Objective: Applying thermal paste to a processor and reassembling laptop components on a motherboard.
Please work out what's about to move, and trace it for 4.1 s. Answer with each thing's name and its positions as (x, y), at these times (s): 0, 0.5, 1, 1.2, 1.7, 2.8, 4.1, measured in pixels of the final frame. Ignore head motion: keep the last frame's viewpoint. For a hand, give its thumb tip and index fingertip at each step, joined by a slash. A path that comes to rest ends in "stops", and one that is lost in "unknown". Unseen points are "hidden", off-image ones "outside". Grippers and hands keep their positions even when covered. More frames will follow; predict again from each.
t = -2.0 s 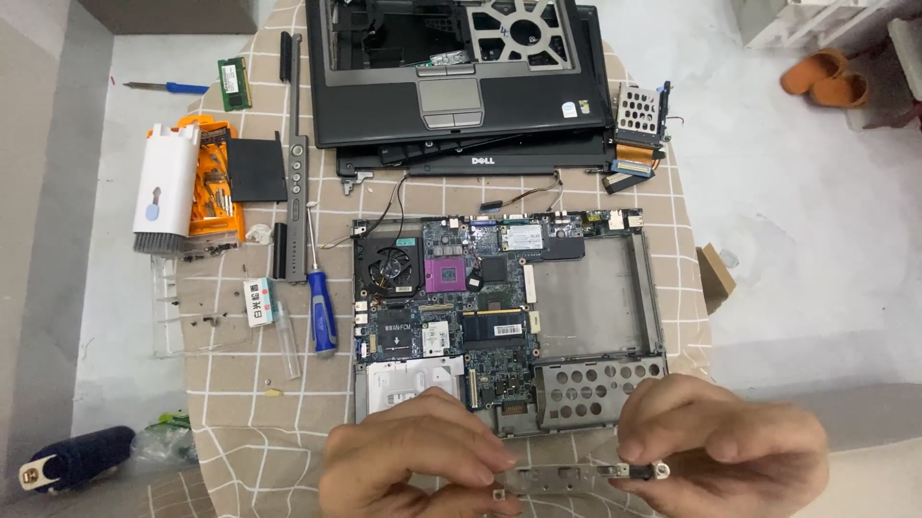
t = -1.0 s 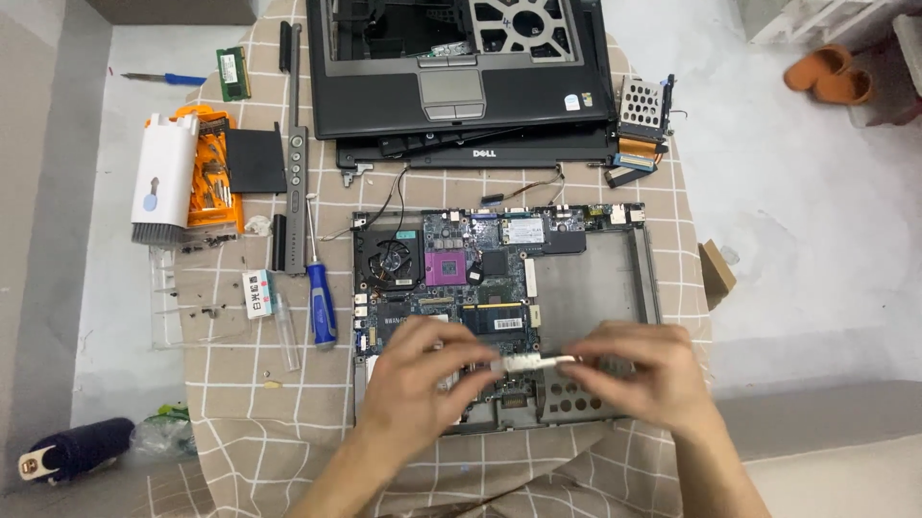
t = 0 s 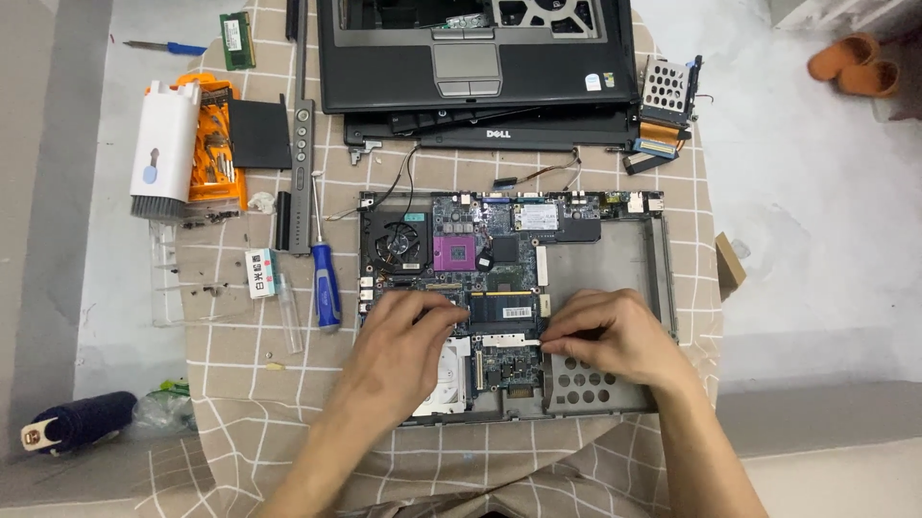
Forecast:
left hand: (445, 332)/(463, 315) (483, 350)/(489, 332) (488, 347)/(488, 339) (486, 345)/(488, 335) (482, 344)/(489, 334) (469, 334)/(481, 331) (476, 348)/(480, 343)
right hand: (552, 356)/(543, 342) (555, 351)/(540, 343) (552, 364)/(549, 346) (514, 407)/(521, 346) (550, 377)/(571, 333) (536, 401)/(545, 344) (542, 401)/(543, 344)

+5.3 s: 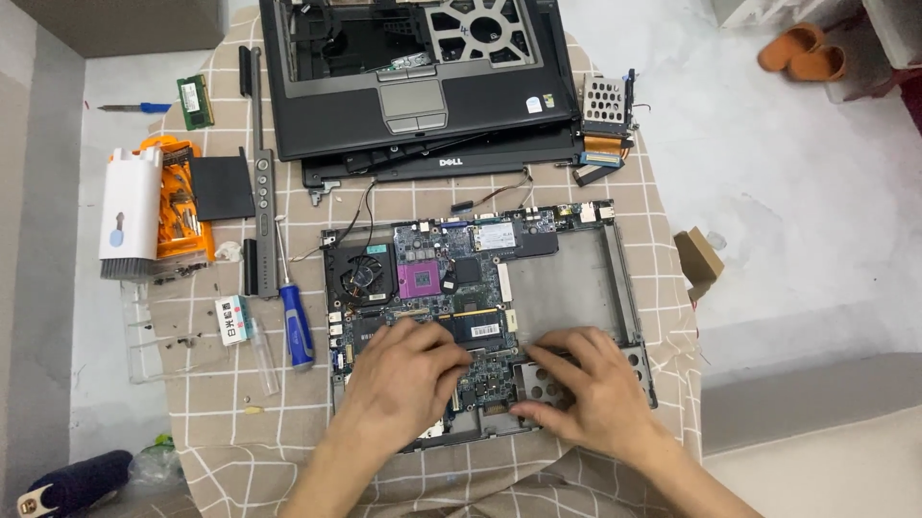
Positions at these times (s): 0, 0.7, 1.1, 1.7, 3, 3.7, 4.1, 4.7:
small silver metal bracket: (491, 353) (490, 358) (492, 363) (491, 359) (454, 368) (462, 373) stops
left hand: (454, 372)/(464, 365) (454, 364)/(460, 363) (454, 369)/(460, 369) (458, 365)/(460, 364) (420, 374)/(429, 360) (395, 376)/(406, 361) stops
right hand: (512, 412)/(526, 352) (512, 418)/(527, 356) (532, 376)/(527, 350) (531, 359)/(527, 357) (482, 381)/(465, 373) (491, 386)/(470, 378) stops

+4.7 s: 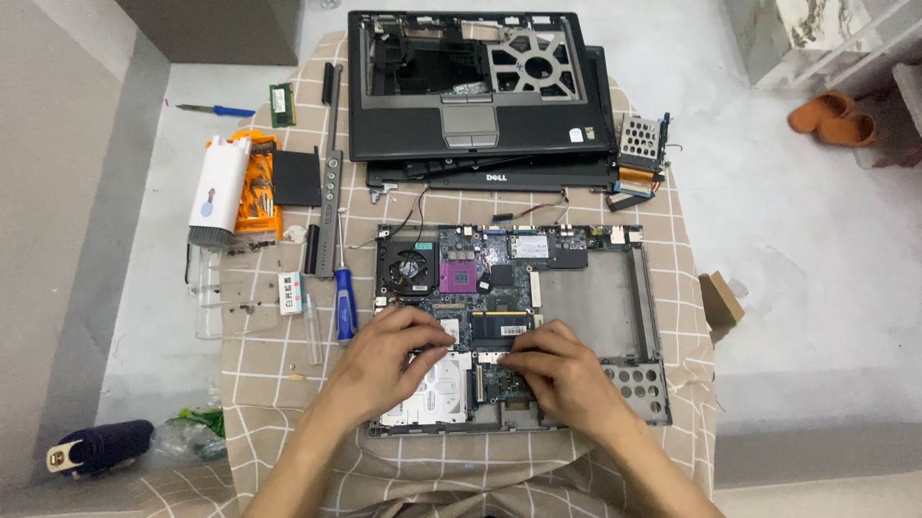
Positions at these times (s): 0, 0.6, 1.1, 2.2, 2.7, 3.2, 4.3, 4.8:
large blue and grey handled screwdriver: (343, 286) (343, 286) (343, 286) (343, 286) (343, 286) (346, 286) (166, 330) (196, 415)
tiny screw: hidden hidden hidden hidden hidden hidden (244, 311) (412, 350)
left hand: (440, 352)/(448, 345) (392, 271)/(401, 258) (407, 284)/(412, 273) (299, 203)/(303, 170) (304, 218)/(304, 177) (352, 312)/(330, 284) (141, 355)/(135, 334) (148, 464)/(136, 413)
right hand: (521, 372)/(503, 363) (523, 372)/(501, 363) (522, 372)/(500, 363) (523, 374)/(501, 362) (521, 373)/(502, 364) (521, 373)/(499, 364) (518, 379)/(505, 357) (484, 422)/(486, 369)

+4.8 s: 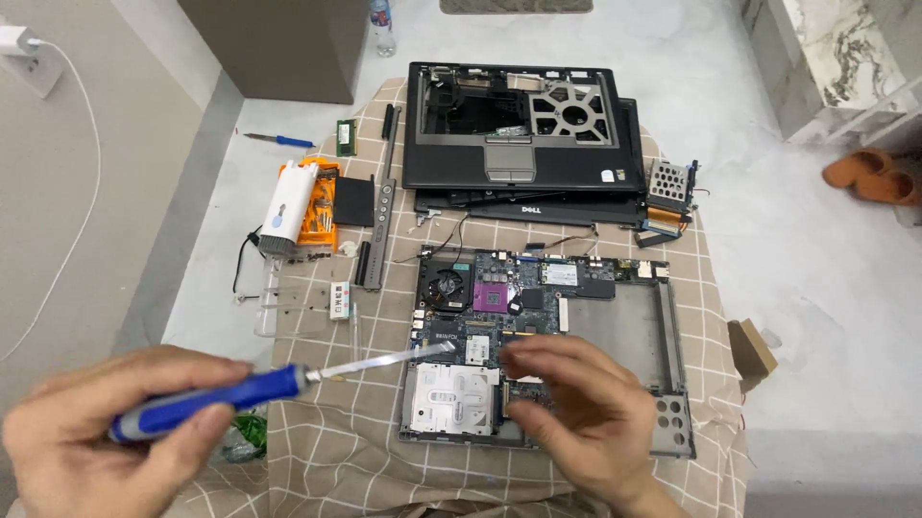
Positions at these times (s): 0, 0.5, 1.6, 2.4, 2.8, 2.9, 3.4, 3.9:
large blue and grey handled screwdriver: (267, 386) (327, 417) (313, 419) (445, 417) (422, 417) (419, 420) stops
tiny screw: (451, 345) (526, 403) hidden hidden hidden (571, 432) (580, 444) (566, 426)
left hand: (235, 413)/(231, 370) (291, 446)/(291, 405) (289, 441)/(289, 407) (423, 431)/(443, 406) (396, 432)/(411, 399) (394, 433)/(408, 400) (386, 445)/(400, 410) (385, 445)/(399, 409)
right hand: (512, 410)/(517, 362) (518, 423)/(537, 394) (531, 434)/(529, 423) (562, 438)/(559, 416) (557, 461)/(561, 420) (558, 453)/(560, 419) (561, 456)/(578, 438) (560, 433)/(569, 419)

